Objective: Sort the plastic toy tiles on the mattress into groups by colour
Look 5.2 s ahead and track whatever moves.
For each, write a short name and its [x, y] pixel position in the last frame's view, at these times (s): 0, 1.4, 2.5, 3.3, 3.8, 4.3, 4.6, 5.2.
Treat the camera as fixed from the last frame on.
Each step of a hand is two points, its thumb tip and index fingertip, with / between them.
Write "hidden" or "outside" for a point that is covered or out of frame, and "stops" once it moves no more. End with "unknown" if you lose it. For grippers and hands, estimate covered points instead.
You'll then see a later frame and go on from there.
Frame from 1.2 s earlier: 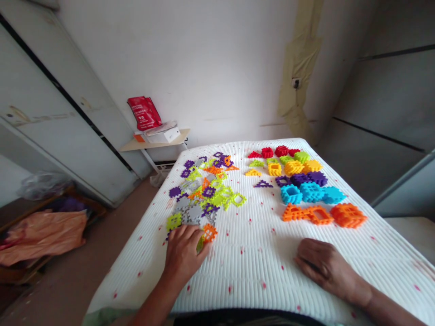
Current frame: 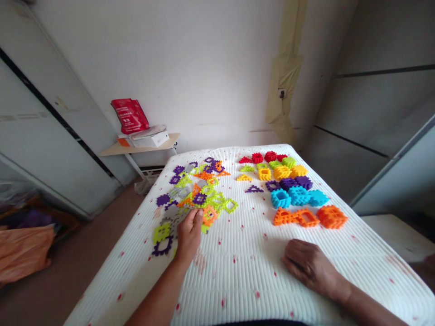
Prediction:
orange square tile: [209, 216] [284, 214] [331, 212] stops
lime green solid square tile: [205, 227] [229, 236] stops
left hand: [201, 212]/[204, 216] [231, 218]/[232, 228] [232, 219]/[232, 228] [232, 222]/[231, 230] [234, 222]/[232, 227] [234, 222]/[232, 227] [233, 222]/[232, 227] [200, 205]/[203, 202]
right hand: [284, 257]/[291, 268] [283, 228]/[283, 207] [341, 216]/[328, 198] [324, 218]/[325, 205] [323, 215]/[325, 201] [308, 227]/[298, 210] [306, 224]/[297, 214] [289, 238]/[280, 222]

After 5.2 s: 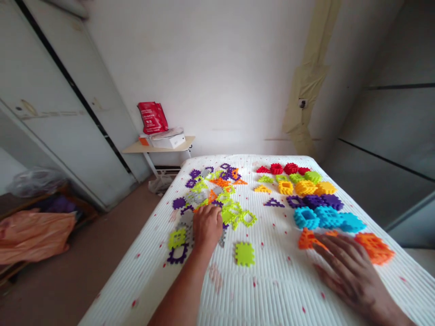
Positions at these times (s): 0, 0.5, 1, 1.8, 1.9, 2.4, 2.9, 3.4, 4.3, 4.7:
lime green solid square tile: [245, 254] [240, 251] [232, 241] [237, 242] stops
orange triangle tile: hidden hidden [201, 206] [248, 226] [247, 223] [247, 222] [243, 222] [247, 235] [312, 237] [310, 236]
left hand: [218, 214]/[221, 211] [200, 212]/[201, 205] [202, 207]/[203, 204] [240, 226]/[241, 225] [239, 225]/[237, 226] [241, 228]/[242, 224] [237, 221]/[238, 217] [244, 228]/[242, 214] [302, 250]/[301, 236] [302, 244]/[300, 240]
right hand: [320, 267]/[310, 247] [251, 260]/[243, 253] [242, 247]/[236, 244] [255, 230]/[253, 230] [257, 229]/[254, 230] [254, 235]/[252, 238] [251, 244]/[240, 236] [259, 235]/[254, 228] [327, 236]/[321, 234] [324, 238]/[321, 234]

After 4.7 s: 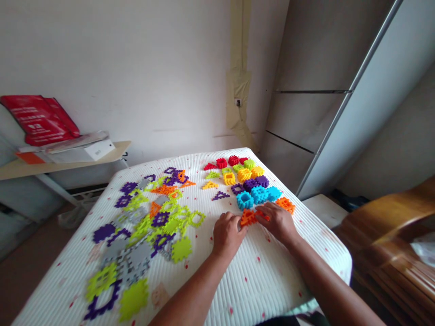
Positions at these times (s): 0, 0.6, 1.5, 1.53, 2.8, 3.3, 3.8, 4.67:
orange triangle tile: [154, 209] [154, 209] hidden hidden [219, 237] [247, 216] stops
left hand: [244, 225]/[242, 222] [244, 225]/[241, 225] [159, 208]/[155, 201] [158, 206]/[153, 200] [213, 229]/[214, 219] [235, 227]/[238, 217] [238, 229]/[243, 219] [209, 214]/[214, 205]
right hand: [256, 214]/[256, 211] [257, 215]/[257, 212] [254, 223]/[252, 222] [254, 223]/[252, 222] [227, 238]/[224, 233] [257, 212]/[254, 210] [256, 213]/[252, 213] [255, 223]/[252, 222]

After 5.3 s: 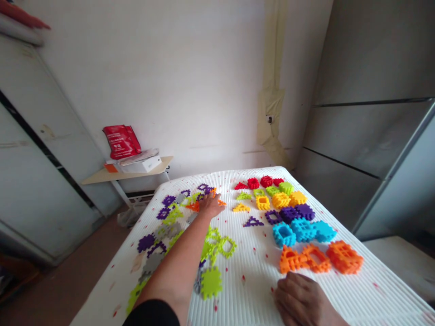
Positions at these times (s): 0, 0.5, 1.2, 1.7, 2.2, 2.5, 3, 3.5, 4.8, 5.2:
orange triangle tile: [213, 193] [208, 203] [198, 222] [168, 238] [151, 250] [149, 251] [150, 252] stops
orange triangle tile: [222, 204] [222, 204] [222, 204] [222, 204] [203, 213] [205, 211] [202, 215] [173, 266] stops
bunch of orange triangle tiles: [194, 206] [194, 206] [194, 206] [194, 206] [194, 206] [194, 206] [194, 206] [194, 215] [200, 217] [202, 227]
left hand: [223, 206]/[220, 196] [218, 211]/[216, 208] [196, 224]/[200, 227] [162, 238]/[170, 231] [145, 248]/[149, 239] [142, 249]/[146, 241] [143, 249]/[147, 241] [146, 250]/[150, 242] stops
right hand: [279, 302]/[276, 301] [278, 304]/[277, 308] [269, 312]/[273, 322] [222, 273]/[212, 270] [205, 214]/[206, 205] [208, 210]/[207, 203] [212, 219]/[206, 209] [199, 222]/[188, 217] [202, 219]/[199, 220] [199, 235]/[194, 234]

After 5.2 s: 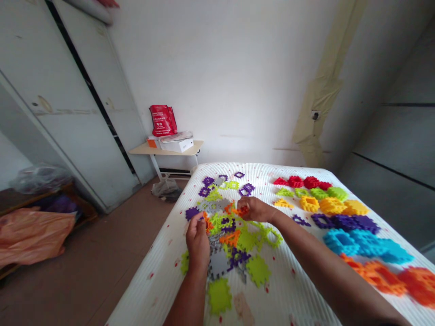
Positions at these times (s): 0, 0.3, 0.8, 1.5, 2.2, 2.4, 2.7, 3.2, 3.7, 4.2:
orange triangle tile: [207, 222] [213, 223] [216, 224] [227, 228] [229, 234] [228, 235] [230, 241] [228, 234] [225, 225] [223, 224]
bunch of orange triangle tiles: [242, 212] [243, 245] [247, 273] stops
orange triangle tile: [230, 208] [230, 208] [230, 208] [230, 208] [234, 210] [245, 210] [253, 236] [247, 234] stops
left hand: [203, 220]/[204, 214] [208, 221]/[211, 215] [212, 223]/[215, 216] [223, 229]/[227, 216] [227, 241]/[234, 221] [224, 243]/[233, 220] [227, 251]/[236, 226] [221, 242]/[231, 220] [224, 234]/[225, 212] [225, 231]/[224, 211]
right hand: [246, 218]/[241, 217] [245, 241]/[233, 229] [235, 217]/[227, 203] [251, 235]/[238, 219] [241, 213]/[235, 205] [254, 214]/[247, 206] [261, 243]/[254, 230] [271, 241]/[266, 232] [254, 213]/[248, 203] [243, 198]/[242, 192]

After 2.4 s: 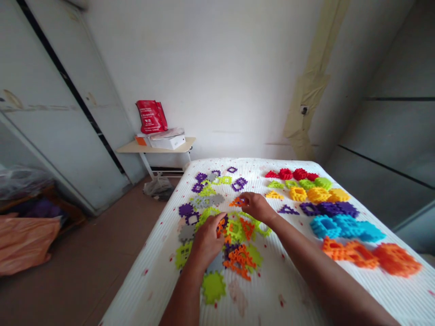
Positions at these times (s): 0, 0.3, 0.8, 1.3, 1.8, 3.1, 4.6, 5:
orange triangle tile: [221, 227] [224, 233] [221, 227] [217, 218] [216, 217] [267, 239] [346, 244] [339, 247]
orange triangle tile: [237, 203] [244, 227] [239, 226] stops
left hand: [218, 235]/[226, 213] [221, 242]/[229, 218] [214, 234]/[224, 213] [217, 226]/[217, 206] [218, 224]/[217, 205] [265, 232]/[262, 216] [283, 246]/[282, 235] [284, 246]/[286, 239]
right hand: [246, 207]/[239, 200] [253, 233]/[246, 221] [262, 230]/[258, 223] [246, 205]/[241, 197] [236, 192]/[235, 186] [316, 283]/[304, 280] [361, 249]/[353, 248] [355, 248]/[348, 248]

